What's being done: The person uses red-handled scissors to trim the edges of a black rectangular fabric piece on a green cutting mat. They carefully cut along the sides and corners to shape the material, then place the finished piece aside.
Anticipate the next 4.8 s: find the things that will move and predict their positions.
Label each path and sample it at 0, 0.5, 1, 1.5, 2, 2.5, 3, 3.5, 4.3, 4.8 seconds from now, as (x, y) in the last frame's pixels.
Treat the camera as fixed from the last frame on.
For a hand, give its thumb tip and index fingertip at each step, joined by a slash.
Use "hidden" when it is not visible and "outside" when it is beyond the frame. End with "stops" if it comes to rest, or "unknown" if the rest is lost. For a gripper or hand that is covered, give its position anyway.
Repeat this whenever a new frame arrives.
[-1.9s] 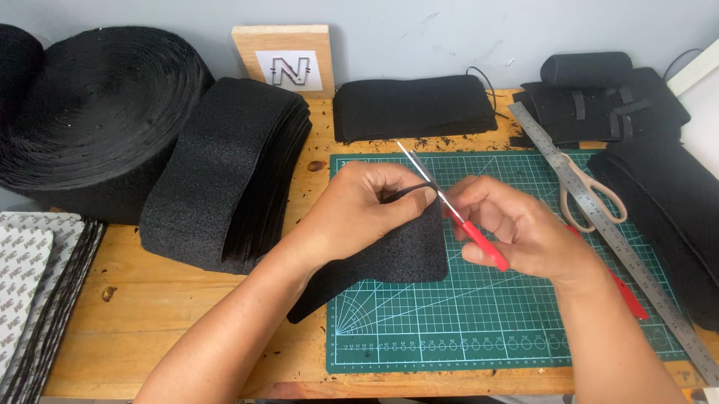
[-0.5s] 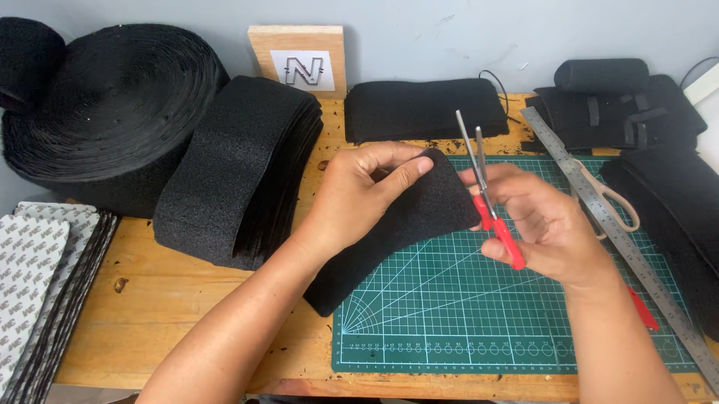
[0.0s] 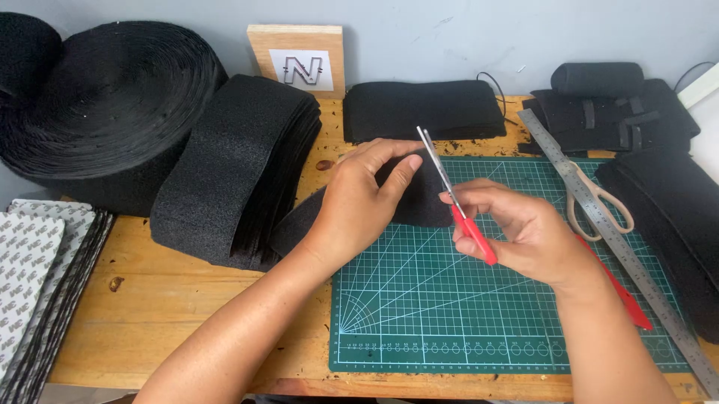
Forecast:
red-handled scissors: (455, 201) (476, 195) (464, 198) (446, 199) (448, 200) (476, 197) (467, 205) (466, 205) (471, 197) (497, 180)
black rectangular fabric piece: (407, 205) (401, 218) (402, 210) (402, 226) (407, 221) (405, 221) (408, 230) (411, 232) (409, 229) (401, 214)
left hand: (416, 159)/(424, 148) (424, 164)/(424, 149) (421, 152)/(414, 144) (432, 175)/(431, 159) (426, 146)/(434, 149) (431, 170)/(437, 179) (444, 181)/(451, 190) (449, 187)/(456, 195) (443, 181)/(450, 189) (425, 155)/(427, 141)
right hand: (459, 249)/(452, 200) (473, 249)/(460, 204) (463, 249)/(450, 198) (444, 251)/(434, 197) (445, 250)/(433, 199) (473, 246)/(460, 186) (471, 253)/(457, 214) (468, 255)/(457, 220) (462, 243)/(463, 205) (488, 227)/(478, 178)

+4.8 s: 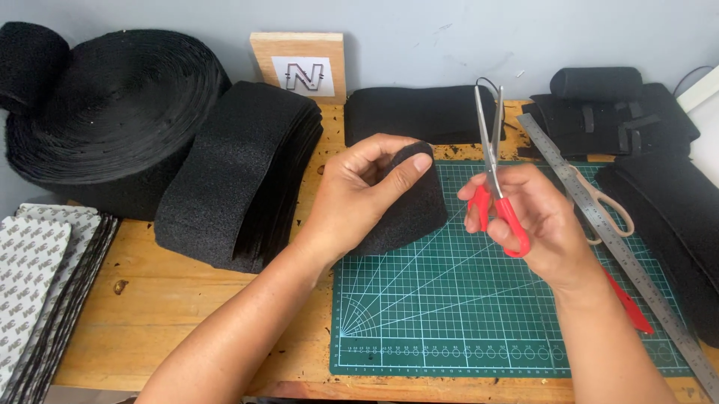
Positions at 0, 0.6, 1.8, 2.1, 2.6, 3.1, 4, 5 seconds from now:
red-handled scissors: (495, 185) (481, 195) (457, 192) (458, 195) (461, 191) (480, 189) (493, 165) (475, 174)
black rectangular fabric piece: (401, 219) (407, 222) (412, 229) (411, 230) (409, 231) (403, 208) (421, 212) (401, 217)
left hand: (424, 160)/(426, 147) (424, 160)/(429, 153) (431, 175)/(435, 177) (430, 175)/(435, 183) (431, 175)/(435, 177) (409, 149)/(405, 134) (412, 159)/(412, 135) (392, 142)/(390, 132)
right hand: (487, 231)/(477, 183) (474, 241)/(469, 197) (463, 225)/(467, 190) (455, 235)/(464, 196) (458, 229)/(466, 192) (474, 235)/(472, 198) (479, 201)/(483, 155) (466, 215)/(466, 173)

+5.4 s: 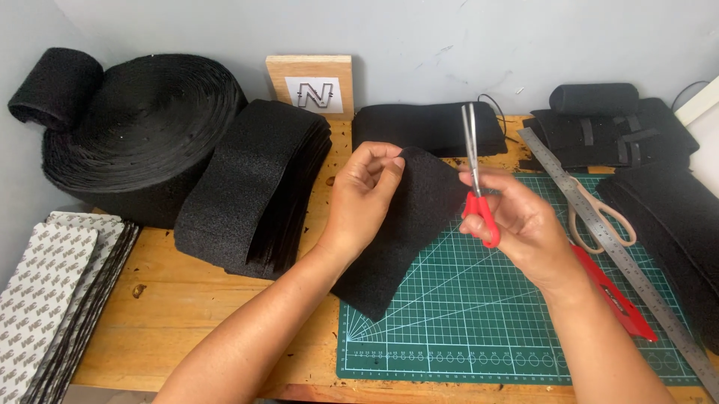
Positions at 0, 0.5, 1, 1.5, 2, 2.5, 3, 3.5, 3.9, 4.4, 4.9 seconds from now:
red-handled scissors: (476, 185) (468, 192) (447, 203) (472, 201) (467, 209) stops
black rectangular fabric piece: (404, 230) (409, 232) (406, 234) (404, 236) (408, 238) (414, 237) stops
left hand: (398, 161)/(400, 154) (429, 180)/(428, 162) (415, 169)/(422, 164) (426, 176)/(431, 168) (433, 184)/(439, 175) (437, 185)/(441, 178) (439, 187)/(443, 184) stops
right hand: (469, 225)/(467, 183) (462, 232)/(459, 193) (444, 248)/(438, 205) (469, 242)/(456, 193) (473, 257)/(453, 209) (473, 257)/(459, 212) stops

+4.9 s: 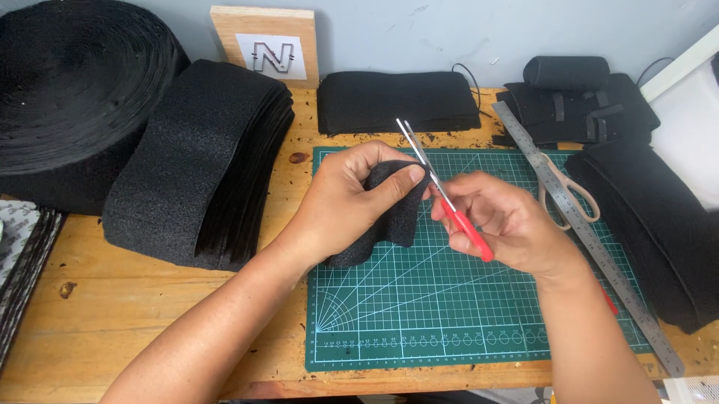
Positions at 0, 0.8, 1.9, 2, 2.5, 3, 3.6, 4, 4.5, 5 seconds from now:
red-handled scissors: (444, 194) (450, 196) (471, 170) (472, 173) (461, 167) (471, 158) (450, 169) (464, 160) (533, 118) (567, 108)
black rectangular fabric piece: (386, 227) (387, 226) (381, 183) (381, 183) (385, 192) (397, 202) (382, 213) (390, 204) (433, 166) (453, 139)
left hand: (418, 168)/(421, 165) (421, 175)/(426, 170) (374, 125)/(372, 109) (374, 125)/(369, 113) (380, 132)/(370, 84) (384, 138)/(356, 122) (381, 133)/(382, 136) (308, 90)/(320, 156) (405, 181)/(403, 181) (391, 145)/(360, 184)
right hand: (449, 247)/(440, 197) (464, 250)/(444, 204) (475, 217)/(457, 173) (476, 221)/(453, 178) (457, 215)/(442, 162) (463, 202)/(455, 149) (443, 220)/(446, 167) (456, 205)/(449, 155) (519, 151)/(520, 108) (552, 132)/(552, 97)

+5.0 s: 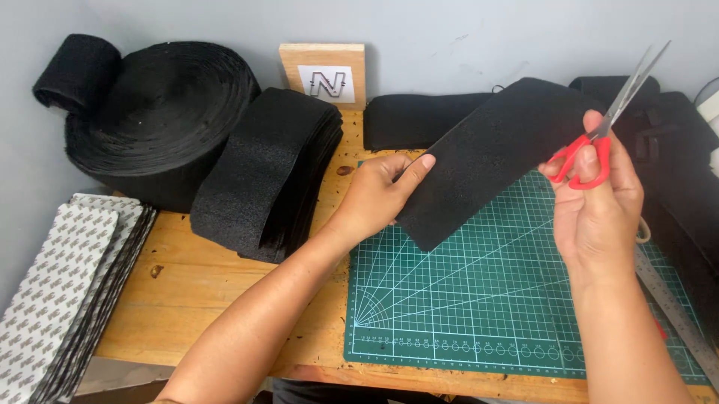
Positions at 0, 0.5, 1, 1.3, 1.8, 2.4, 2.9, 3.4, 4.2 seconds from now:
red-handled scissors: (603, 127) (580, 129) (543, 245) (546, 251) (554, 232) (541, 224) stops
black rectangular fabric piece: (489, 155) (465, 170) (440, 259) (442, 262) (440, 255) stops
stack of black fabric pieces: (680, 230) (680, 230) (680, 230) (680, 230) (680, 230) (706, 222) (716, 232) outside outside
left hand: (430, 159)/(400, 193) (403, 169)/(408, 187) (407, 263)/(405, 247) (417, 306)/(400, 241) (418, 326)/(409, 278) stops
right hand: (585, 148)/(587, 116) (555, 156)/(565, 123) (527, 274)/(545, 266) (538, 289)/(569, 278) (551, 262)/(564, 255) (684, 271)/outside (694, 258)/outside (704, 232)/outside outside

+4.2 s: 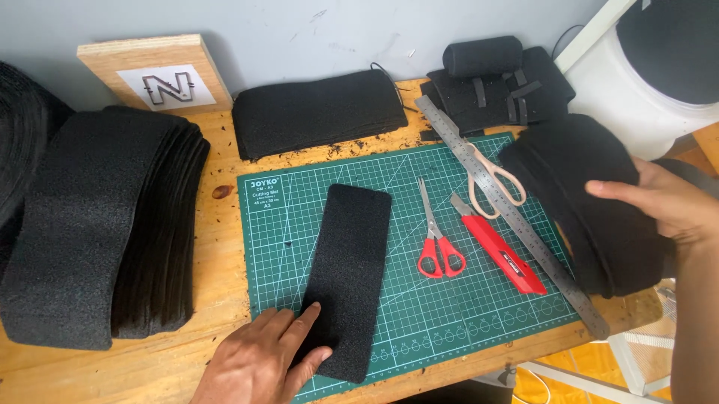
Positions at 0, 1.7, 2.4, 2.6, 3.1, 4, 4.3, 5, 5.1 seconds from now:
black rectangular fabric piece: (346, 281) (346, 281) (346, 281) (346, 281) (346, 281) (318, 284) (295, 271) (286, 275) (293, 320)
stack of black fabric pieces: (593, 204) (566, 205) stops
left hand: (328, 354)/(316, 303) (335, 376)/(323, 327) (341, 382)/(322, 323) (339, 381)/(327, 326) (337, 391)/(330, 331) (303, 403)/(290, 338) (254, 401)/(222, 337) (270, 340)/(253, 297) (269, 331)/(279, 307)
right hand: (588, 185)/(584, 151) (568, 155)/(576, 139) (450, 250)/(464, 225) (395, 287)/(389, 245) (359, 246)/(379, 194) (332, 255)/(314, 245) (306, 216)/(293, 204) (307, 267)/(295, 240) (313, 261)/(303, 211)

